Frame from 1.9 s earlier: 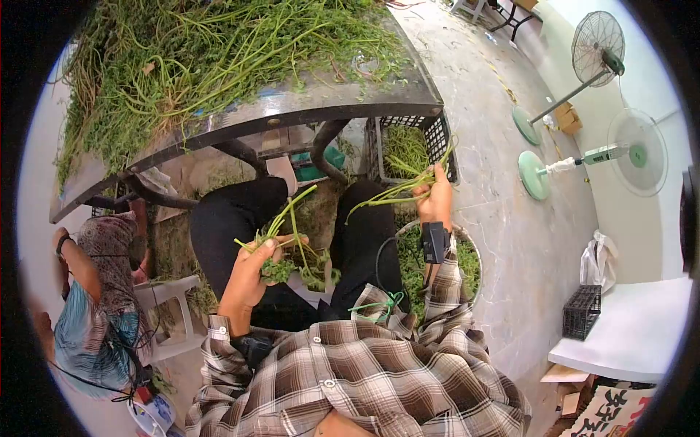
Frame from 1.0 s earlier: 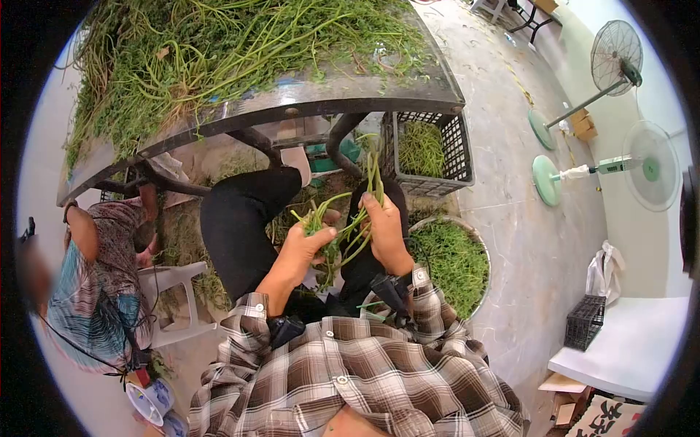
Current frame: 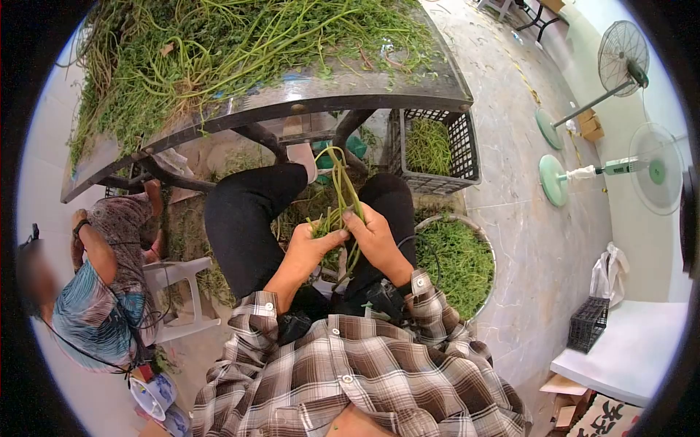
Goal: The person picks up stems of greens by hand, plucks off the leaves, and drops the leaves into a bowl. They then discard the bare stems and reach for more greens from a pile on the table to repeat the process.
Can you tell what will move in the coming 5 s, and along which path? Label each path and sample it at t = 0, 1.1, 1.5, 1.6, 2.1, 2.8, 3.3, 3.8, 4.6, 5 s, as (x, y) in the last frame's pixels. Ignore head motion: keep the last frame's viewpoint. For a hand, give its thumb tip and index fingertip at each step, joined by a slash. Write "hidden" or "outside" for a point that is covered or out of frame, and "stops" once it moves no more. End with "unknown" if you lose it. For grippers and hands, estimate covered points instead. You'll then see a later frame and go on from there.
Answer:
small bunch of leafy green sprigs: (325, 227) (289, 214) (336, 223) (330, 219) (339, 225) (322, 223) (332, 227) (262, 213) (338, 234) (343, 246)
bunch of long bare green stems: (348, 205) (443, 204) (391, 195) (386, 195) (365, 193) (362, 202) (352, 203) (412, 212) (357, 206) (355, 213)
left hand: (344, 232)/(346, 228) (303, 211)/(304, 209) (352, 230)/(353, 229) (345, 224)/(346, 223) (349, 232)/(352, 231) (335, 221)/(340, 221) (349, 231)/(353, 226) (260, 207)/(267, 204) (349, 240)/(349, 232) (354, 255)/(347, 249)
right hand: (347, 212)/(342, 215) (447, 183)/(441, 192) (392, 179)/(387, 197) (385, 181)/(381, 199) (367, 189)/(364, 201) (365, 203)/(359, 211) (359, 206)/(350, 213) (410, 210)/(407, 217) (363, 224)/(349, 225) (355, 226)/(349, 226)

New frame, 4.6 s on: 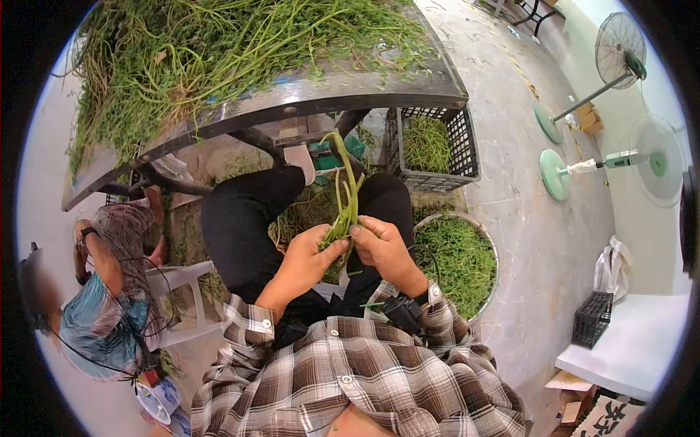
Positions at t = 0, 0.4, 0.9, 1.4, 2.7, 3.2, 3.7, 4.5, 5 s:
small bunch of leafy green sprigs: (334, 237) (339, 249) (337, 247) (331, 243) (345, 233) (338, 231) (340, 236) (326, 225) (336, 232)
bunch of long bare green stems: (352, 208) (350, 215) (370, 215) (399, 209) (388, 208) (383, 211) (381, 213) (389, 210) (389, 210)
left hand: (345, 243)/(345, 234) (350, 258)/(343, 251) (349, 253)/(344, 254) (337, 248)/(334, 251) (356, 239)/(356, 227) (350, 240)/(346, 237) (351, 244)/(342, 240) (337, 230)/(335, 231) (349, 239)/(344, 236)
right hand: (358, 226)/(344, 227) (350, 229)/(344, 229) (365, 218)/(361, 225) (404, 197)/(397, 207) (381, 207)/(375, 215) (375, 212)/(368, 220) (373, 213)/(368, 225) (386, 207)/(381, 218) (384, 207)/(378, 218)

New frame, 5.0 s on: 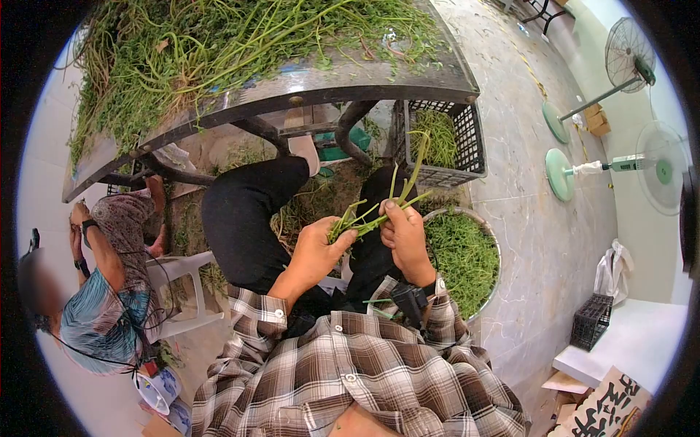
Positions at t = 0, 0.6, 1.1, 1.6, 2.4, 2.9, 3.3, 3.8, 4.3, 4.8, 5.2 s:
small bunch of leafy green sprigs: (341, 226) (343, 232) (340, 229) (339, 229) (338, 230) (319, 216) (321, 218) (318, 217) (320, 220) stops
left hand: (354, 234)/(349, 231) (356, 241)/(344, 239) (351, 236)/(342, 233) (349, 237)/(338, 239) (349, 235)/(341, 235) (332, 223)/(332, 223) (334, 223)/(334, 224) (329, 222)/(330, 224) (331, 224)/(331, 228) (333, 226)/(332, 229) (335, 228)/(335, 230)
right hand: (391, 202)/(384, 213) (388, 202)/(382, 211) (385, 204)/(379, 214) (385, 203)/(379, 213) (383, 203)/(375, 212) (407, 197)/(399, 206) (410, 198)/(401, 206) (405, 199)/(397, 207) (402, 201)/(394, 209) (396, 203)/(389, 211) (393, 204)/(386, 214)

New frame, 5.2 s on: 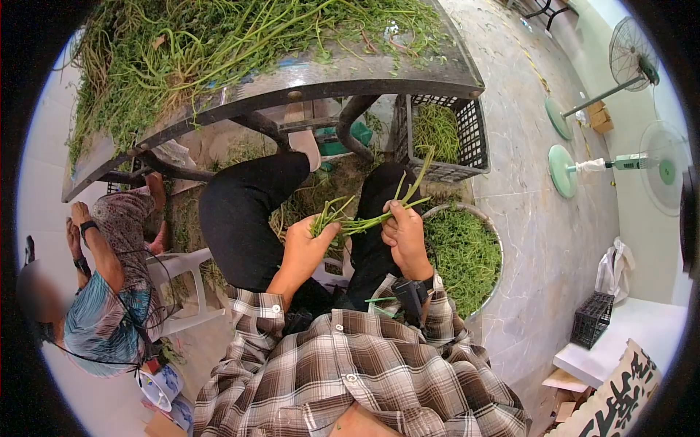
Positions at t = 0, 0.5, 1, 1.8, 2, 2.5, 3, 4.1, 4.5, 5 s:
bunch of long bare green stems: (395, 209) (392, 209) (389, 210) (428, 204) (434, 204) (460, 202) (442, 217) hidden hidden hidden
right hand: (395, 202)/(388, 211) (391, 204)/(383, 213) (387, 204)/(380, 213) (433, 194)/(424, 201) (440, 196)/(431, 201) (480, 197)/(471, 200) (443, 209)/(440, 219) (361, 198)/(348, 203) (350, 209)/(340, 212) (355, 212)/(348, 213)

